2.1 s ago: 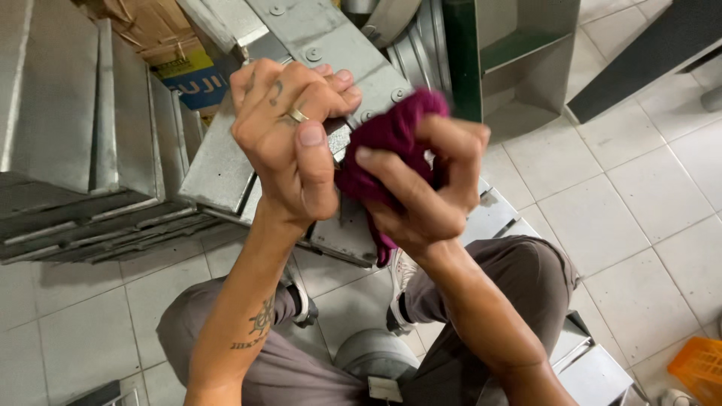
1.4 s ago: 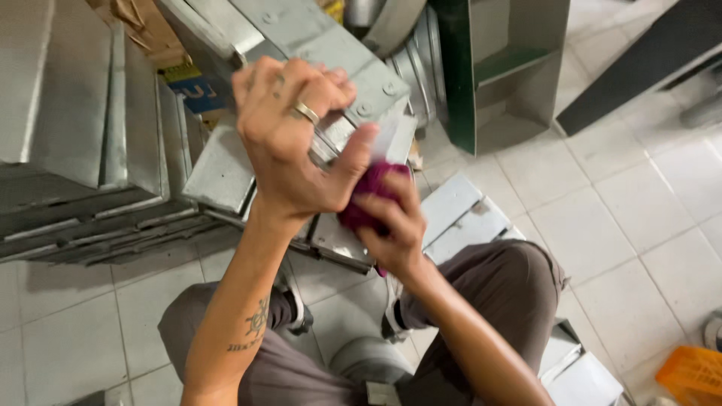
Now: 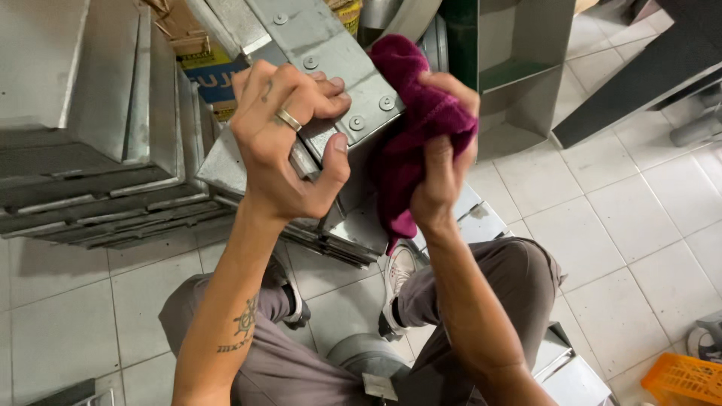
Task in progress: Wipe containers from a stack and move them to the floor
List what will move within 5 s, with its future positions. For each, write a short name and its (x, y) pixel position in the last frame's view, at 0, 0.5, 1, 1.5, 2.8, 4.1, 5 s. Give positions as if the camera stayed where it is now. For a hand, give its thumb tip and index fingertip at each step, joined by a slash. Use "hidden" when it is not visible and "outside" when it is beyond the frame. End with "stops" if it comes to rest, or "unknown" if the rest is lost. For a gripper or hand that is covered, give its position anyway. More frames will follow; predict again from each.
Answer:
magenta cloth: (415, 124) (407, 125) (389, 196) (331, 218) (363, 218) (400, 232) (445, 196)
stained three-section metal container: (322, 90) (346, 86) (348, 84) (313, 90) (291, 115) (294, 116) (296, 113)
left hand: (343, 139)/(344, 123) (335, 143)/(349, 131) (327, 202)/(261, 97) (244, 217)/(215, 212) (310, 194)/(181, 182) (285, 186)/(166, 182) (306, 187)/(177, 182)
right hand: (436, 141)/(428, 98) (420, 114)/(405, 84) (389, 209)/(386, 176) (360, 247)/(337, 215) (389, 208)/(374, 177) (412, 213)/(379, 177) (495, 164)/(475, 152)

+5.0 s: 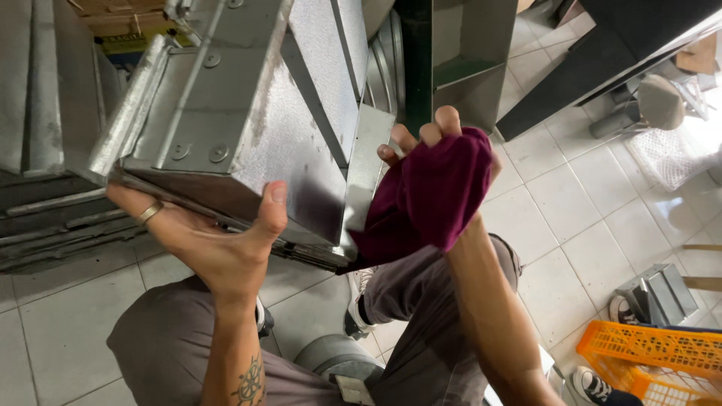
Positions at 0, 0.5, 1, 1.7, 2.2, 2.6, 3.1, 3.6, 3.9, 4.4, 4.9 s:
magenta cloth: (429, 197) (374, 218) (407, 242) (433, 140) (321, 167) (333, 164) (298, 84) (323, 93) (357, 129) (352, 173) (354, 211)
stained three-section metal container: (259, 107) (261, 109) (263, 111) (255, 117) (239, 105) (223, 95) (216, 81) (221, 99) (200, 95) (234, 104) (253, 111)
left hand: (274, 191)/(109, 192) (285, 194)/(121, 194) (292, 197)/(126, 195) (289, 199)/(123, 200) (261, 190)/(96, 178) (252, 184)/(130, 169) (251, 181)/(124, 167) (254, 191)/(108, 180) (232, 184)/(81, 179) (263, 190)/(119, 205) (292, 194)/(142, 196)
right hand: (480, 164)/(459, 151) (414, 175)/(401, 188) (422, 202)/(434, 204) (461, 118)/(469, 102) (329, 172)/(331, 141) (333, 149)/(333, 119) (305, 105)/(299, 88) outside (362, 104)/(347, 79) (347, 180)/(355, 175) (359, 246)/(358, 234)

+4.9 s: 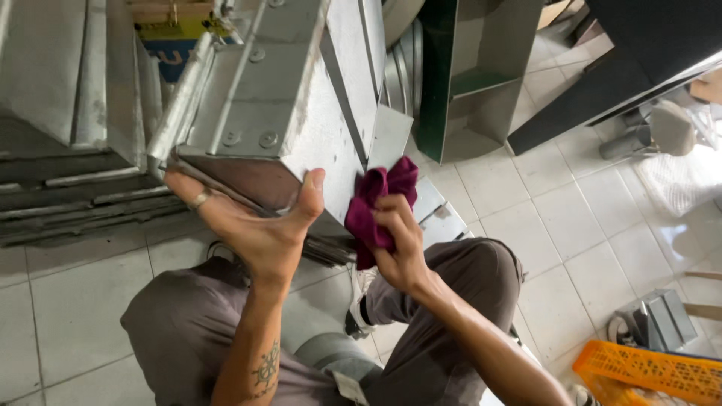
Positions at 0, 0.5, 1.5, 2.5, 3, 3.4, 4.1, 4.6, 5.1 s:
magenta cloth: (375, 206) (353, 235) (353, 234) (372, 232) (400, 238) (401, 235) (437, 201) (424, 247) (403, 241)
stained three-section metal container: (293, 101) (268, 92) (276, 93) (364, 90) (405, 96) (404, 94) (392, 79) (409, 94) (415, 96)
left hand: (320, 183)/(185, 172) (295, 174)/(160, 156) (324, 183)/(196, 156) (321, 190)/(287, 140) (378, 208)/(368, 168) (354, 220)/(369, 163) (354, 228)/(366, 155) (387, 218)/(374, 162) (391, 213)/(385, 151)
right hand: (377, 240)/(377, 228) (355, 255)/(339, 250) (337, 254)/(325, 247) (372, 230)/(395, 232) (404, 232)/(423, 244) (393, 225)/(452, 214) (410, 196)/(525, 178) (425, 246)/(463, 204) (429, 204)/(426, 191)

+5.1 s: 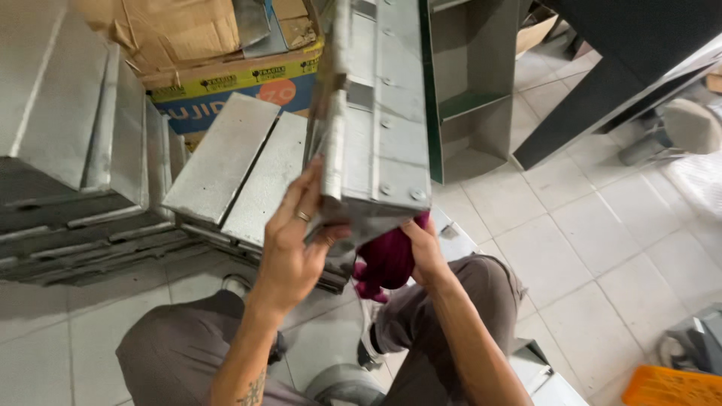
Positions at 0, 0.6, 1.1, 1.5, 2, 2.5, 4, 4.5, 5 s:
magenta cloth: (386, 259) (325, 329) (463, 272) (284, 173) (220, 202) (309, 164) hidden (240, 156) (234, 137)
stained three-section metal container: (367, 124) (320, 161) (294, 177) (255, 188) (258, 183) (256, 187) (289, 181) (288, 182) (280, 178)
left hand: (344, 228)/(324, 173) (305, 262)/(369, 250) (280, 290)/(321, 277) (298, 279)/(306, 279) (299, 300)/(290, 279) (297, 304)/(287, 289) (278, 213)/(224, 147) (267, 215)/(227, 175) (271, 213)/(234, 170)
right hand: (406, 221)/(404, 209) (341, 288)/(321, 286) (501, 243)/(478, 233) (302, 194)/(300, 155) (241, 199)/(185, 163) (280, 125)/(249, 104) unknown

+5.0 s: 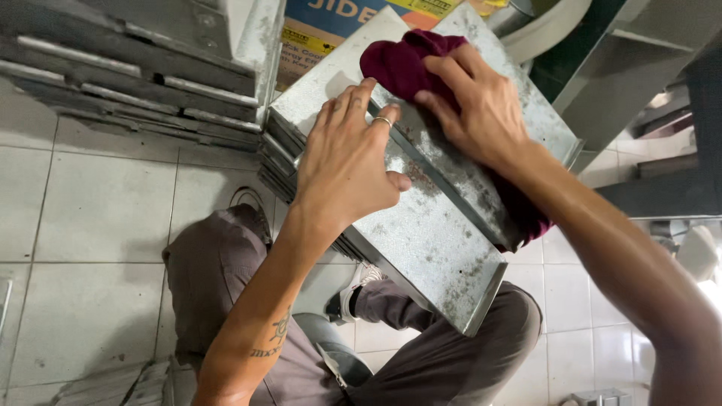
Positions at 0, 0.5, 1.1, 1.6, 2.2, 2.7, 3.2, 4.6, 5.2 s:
magenta cloth: (420, 81) (440, 99) (423, 47) (434, 118) (488, 140) (519, 130) (522, 131) (550, 207) (519, 233)
stained three-section metal container: (446, 158) (449, 157) (445, 151) (447, 157) (434, 151) (441, 145) (448, 147) (476, 161) (471, 151)
left hand: (408, 187)/(395, 118) (407, 190)/(396, 113) (406, 187)/(395, 108) (404, 195)/(393, 115) (406, 196)/(394, 118) (408, 194)/(395, 117) (404, 186)/(393, 121) (567, 187)/(558, 140) (536, 173)/(555, 141)
right hand: (422, 96)/(430, 68) (452, 109)/(455, 86) (431, 55)/(444, 40) (434, 131)/(447, 95) (484, 132)/(483, 108) (504, 81)/(505, 56) (489, 38)/(502, 32) (549, 220)/(552, 209) (518, 247)/(530, 247)

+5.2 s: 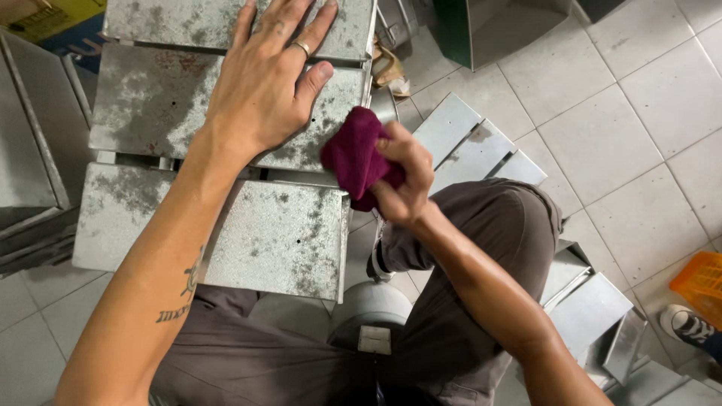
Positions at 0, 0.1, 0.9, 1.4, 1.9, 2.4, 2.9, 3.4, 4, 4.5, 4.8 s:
magenta cloth: (361, 156) (369, 123) (372, 45) (381, 103) (373, 161) (372, 171) (365, 165) (375, 150) (353, 257) (358, 254) (356, 240)
left hand: (337, 67)/(335, 4) (336, 67)/(338, 3) (330, 73)/(331, 11) (329, 70)/(329, 9) (331, 69)/(331, 10) (334, 72)/(331, 14) (336, 69)/(332, 11) (329, 73)/(328, 14) (333, 65)/(326, 26) (329, 73)/(304, 57) (325, 65)/(308, 42)
right hand: (377, 170)/(381, 164) (381, 122)/(390, 114) (375, 53)/(387, 50) (377, 116)/(383, 115) (365, 131)/(367, 130) (357, 183)/(362, 174) (363, 156)/(364, 153) (359, 176)/(360, 178) (348, 263)/(357, 259) (345, 283)/(354, 273) (346, 261)/(350, 252)

